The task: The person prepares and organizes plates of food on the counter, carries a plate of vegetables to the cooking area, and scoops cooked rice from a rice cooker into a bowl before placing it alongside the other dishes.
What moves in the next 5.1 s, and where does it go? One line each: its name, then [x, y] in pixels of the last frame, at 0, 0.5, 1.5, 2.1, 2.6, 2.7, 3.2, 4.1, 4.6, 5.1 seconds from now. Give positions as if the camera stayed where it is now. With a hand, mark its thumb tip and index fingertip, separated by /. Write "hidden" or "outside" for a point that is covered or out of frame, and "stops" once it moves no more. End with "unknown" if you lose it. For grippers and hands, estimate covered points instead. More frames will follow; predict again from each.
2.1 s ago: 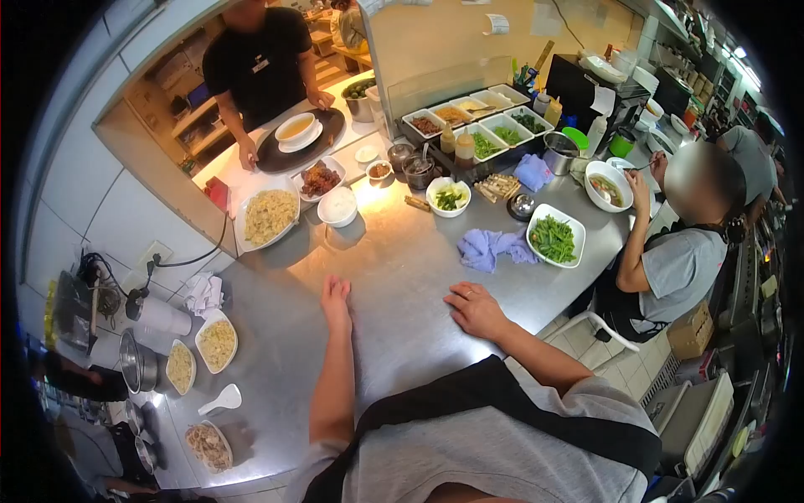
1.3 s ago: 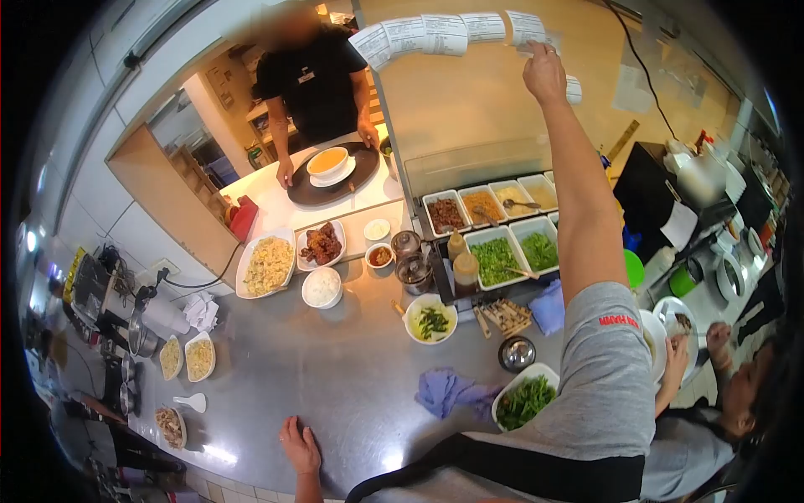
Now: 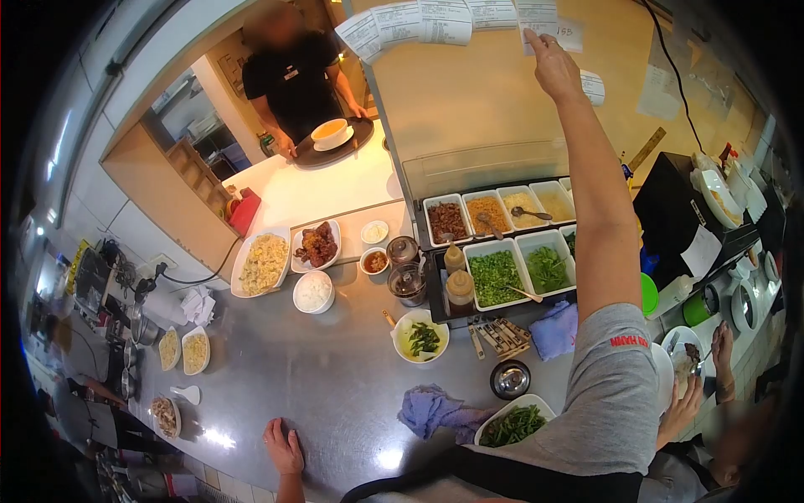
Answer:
white square plate of green vegetables: [514, 424] [514, 424] [514, 424] [514, 424] [514, 424] [514, 424] [508, 442] [301, 428] [298, 440] [293, 445]
metal tongs: hidden hidden hidden hidden hidden hidden hidden hidden [617, 279] [278, 421]
left hand: [292, 432]/[279, 421] [292, 432]/[278, 421] [291, 431]/[276, 420] [289, 431]/[275, 420] [290, 433]/[277, 421] [290, 433]/[277, 422] [287, 435]/[281, 424] [293, 463]/[285, 447] [273, 459]/[269, 447] [290, 472]/[281, 458]
right hand: [550, 56]/[527, 30] [547, 61]/[525, 35] [546, 70]/[529, 46] [543, 76]/[528, 46] [564, 311]/[587, 317] [574, 358]/[590, 355] [544, 445]/[546, 429] [618, 300]/[625, 295] [623, 291]/[616, 277] [292, 422]/[289, 413]

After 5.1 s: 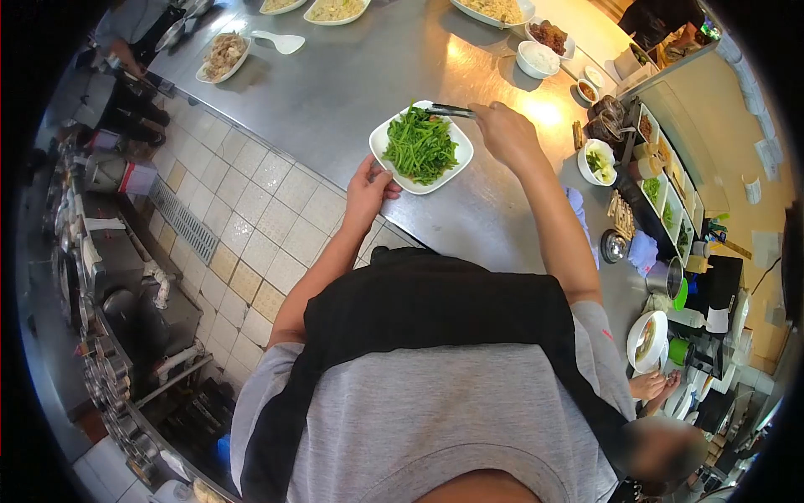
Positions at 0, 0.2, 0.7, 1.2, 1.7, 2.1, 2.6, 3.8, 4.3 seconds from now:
white square plate of green vegetables: [421, 147] [423, 148] [425, 152] [425, 152] [424, 151] [424, 152] [424, 151] [418, 152] [426, 169]
metal tongs: [455, 111] [445, 119] [451, 122] [454, 127] [461, 119] [431, 116] [443, 136] [678, 262] hidden
crumpled blue cloth: [578, 216] [578, 216] [578, 216] [578, 216] [578, 216] [578, 216] [578, 216] [578, 216] [519, 186]
left hand: [389, 173]/[378, 154] [388, 170]/[382, 152] [384, 168]/[384, 153] [384, 168]/[383, 155] [383, 167]/[383, 156] [385, 170]/[382, 155] [387, 171]/[384, 154] [386, 165]/[374, 149] [386, 162]/[392, 143]
right hand: [482, 123]/[477, 113] [469, 118]/[458, 113] [489, 123]/[470, 112] [484, 119]/[472, 111] [495, 115]/[475, 109] [468, 113]/[448, 106] [479, 137]/[462, 129] [674, 256]/[680, 259] [503, 137]/[504, 133]

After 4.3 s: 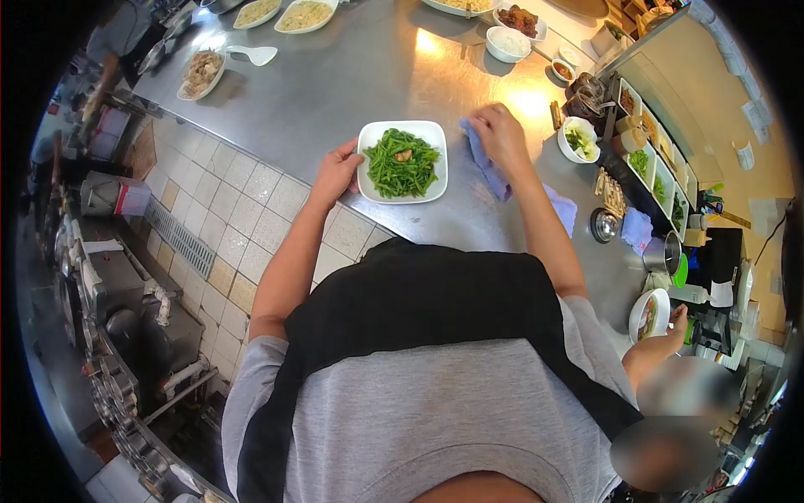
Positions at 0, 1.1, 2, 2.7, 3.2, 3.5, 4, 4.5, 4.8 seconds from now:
white square plate of green vegetables: [402, 162] [403, 159] [399, 126] [387, 139] [380, 144] [376, 149] [345, 164] [365, 151] [393, 144]
metal tongs: hidden hidden hidden hidden hidden hidden [479, 42] [426, 84] [456, 114]
crumpled blue cloth: [495, 170] [468, 166] [477, 195] [488, 194] [488, 194] [488, 194] hidden hidden hidden
left hand: [359, 158]/[365, 139] [363, 166]/[359, 148] [361, 145]/[359, 140] [356, 156]/[359, 157] [364, 174]/[356, 168] [374, 180]/[362, 177] [354, 192]/[341, 191] [373, 174]/[362, 175] [398, 167]/[386, 166]
right hand: [473, 121]/[474, 117] [446, 137]/[443, 134] [455, 150]/[451, 142] [668, 233]/[669, 239] [558, 128]/[537, 125] [577, 81]/[552, 79] [489, 53]/[483, 45] [439, 87]/[429, 80] [460, 117]/[454, 109]

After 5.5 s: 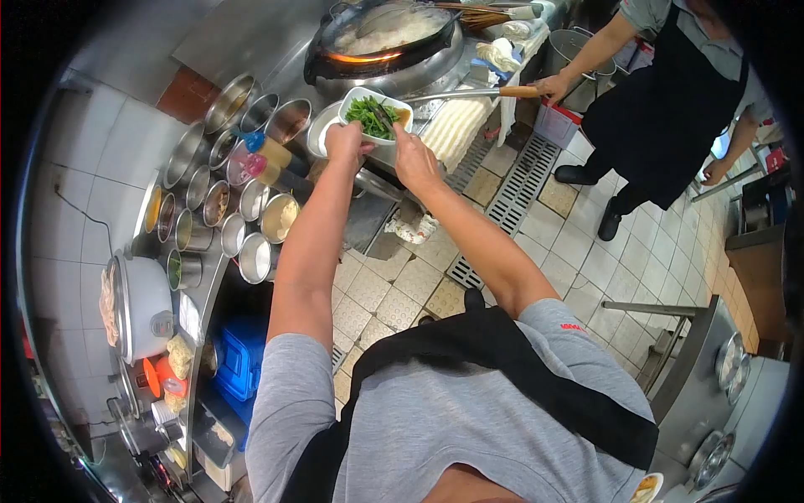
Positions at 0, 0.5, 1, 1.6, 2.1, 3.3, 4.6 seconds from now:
white square plate of green vegetables: [374, 116] [374, 86] [369, 92] [373, 94] [369, 106] [410, 410] hidden
metal tongs: [386, 118] [382, 88] [375, 93] [379, 96] hidden outside hidden
left hand: [355, 118]/[356, 119] [361, 85]/[360, 91] [359, 91]/[359, 98] [363, 93]/[363, 99] [363, 122]/[365, 121] [381, 384]/[398, 386] unknown
right hand: [397, 136]/[394, 118] [387, 99]/[387, 93] [378, 102]/[379, 98] [382, 104]/[383, 100] [382, 99]/[379, 93] outside unknown

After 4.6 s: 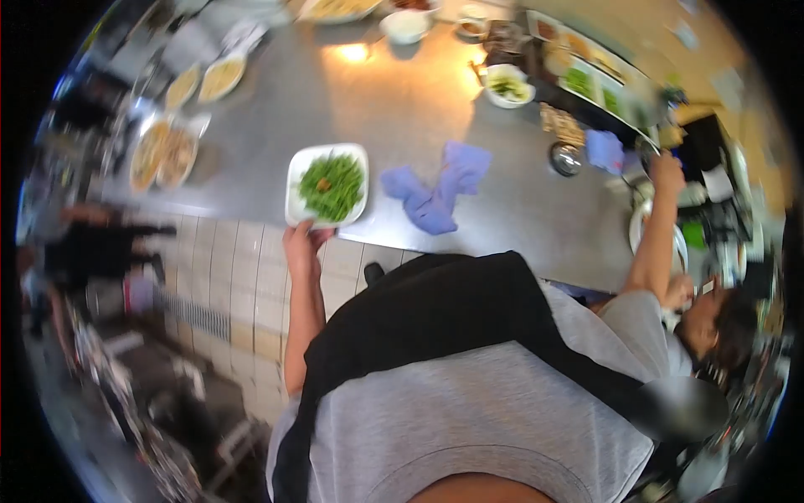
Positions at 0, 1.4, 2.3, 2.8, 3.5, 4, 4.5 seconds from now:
white square plate of green vegetables: [328, 186] [350, 205] [345, 205] [345, 204] [343, 197] [328, 179] [328, 179]
crumpled blue cloth: [436, 187] [410, 169] [405, 171] [405, 171] [406, 174] [472, 149] [503, 132]
left hand: [310, 219]/[309, 212] [328, 249]/[326, 230] [326, 248]/[326, 234] [328, 248]/[326, 233] [318, 239]/[317, 225] [299, 263]/[296, 254] [376, 266]/[370, 246]
right hand: [656, 151]/[662, 154] [373, 160]/[373, 151] [351, 167]/[355, 153] [373, 165]/[373, 154] [374, 135]/[382, 124] [477, 164]/[467, 150] [456, 318]/[454, 319]

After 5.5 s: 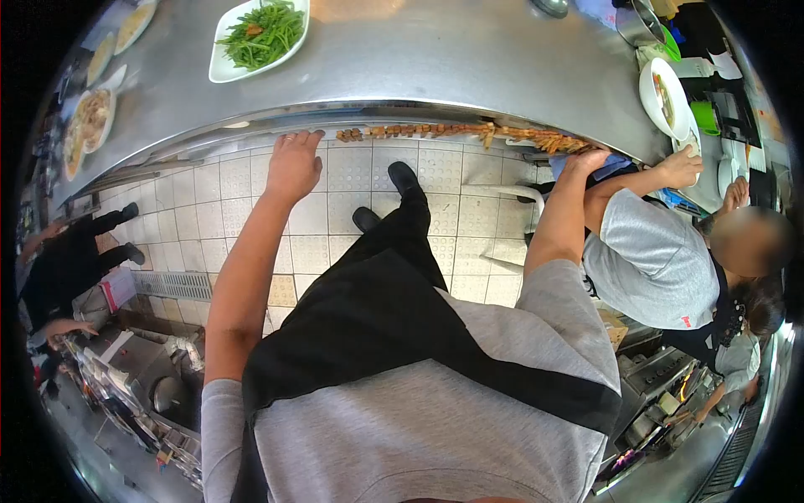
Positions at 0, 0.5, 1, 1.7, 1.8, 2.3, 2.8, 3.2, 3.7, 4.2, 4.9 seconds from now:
white square plate of green vegetables: [260, 36] [260, 36] [260, 36] [260, 36] [260, 36] [260, 36] [272, 23] [294, 8] outside stops
string of wooden clothespins: [446, 131] [336, 128] [338, 123] [348, 120] [346, 114] [293, 118] [293, 118] hidden hidden hidden hidden
wooden clothespin: hidden hidden hidden [415, 151] [387, 180] outside outside outside outside outside outside
white plate of fried meat: [94, 119] [94, 119] [94, 119] [94, 119] [94, 119] [94, 119] [94, 119] [94, 119] [104, 112] [176, 74] [176, 74]
white serving spoon: [116, 78] [116, 78] [116, 78] [116, 78] [116, 78] [116, 78] [116, 78] [116, 78] [116, 78] [116, 78] [108, 48]
left hand: [315, 158]/[320, 133] [216, 160]/[215, 145] [212, 155]/[211, 143] [214, 153]/[212, 141] [215, 152]/[212, 136] [216, 88]/[210, 81] [222, 57]/[231, 46] [125, 109]/[125, 115] [89, 144]/[89, 139] [113, 95]/[115, 97] [109, 45]/[112, 41]
right hand: [614, 142]/[602, 127] [463, 111]/[453, 107] [403, 132]/[403, 127] [412, 167]/[411, 172] [400, 189]/[400, 189] outside outside outside outside outside outside

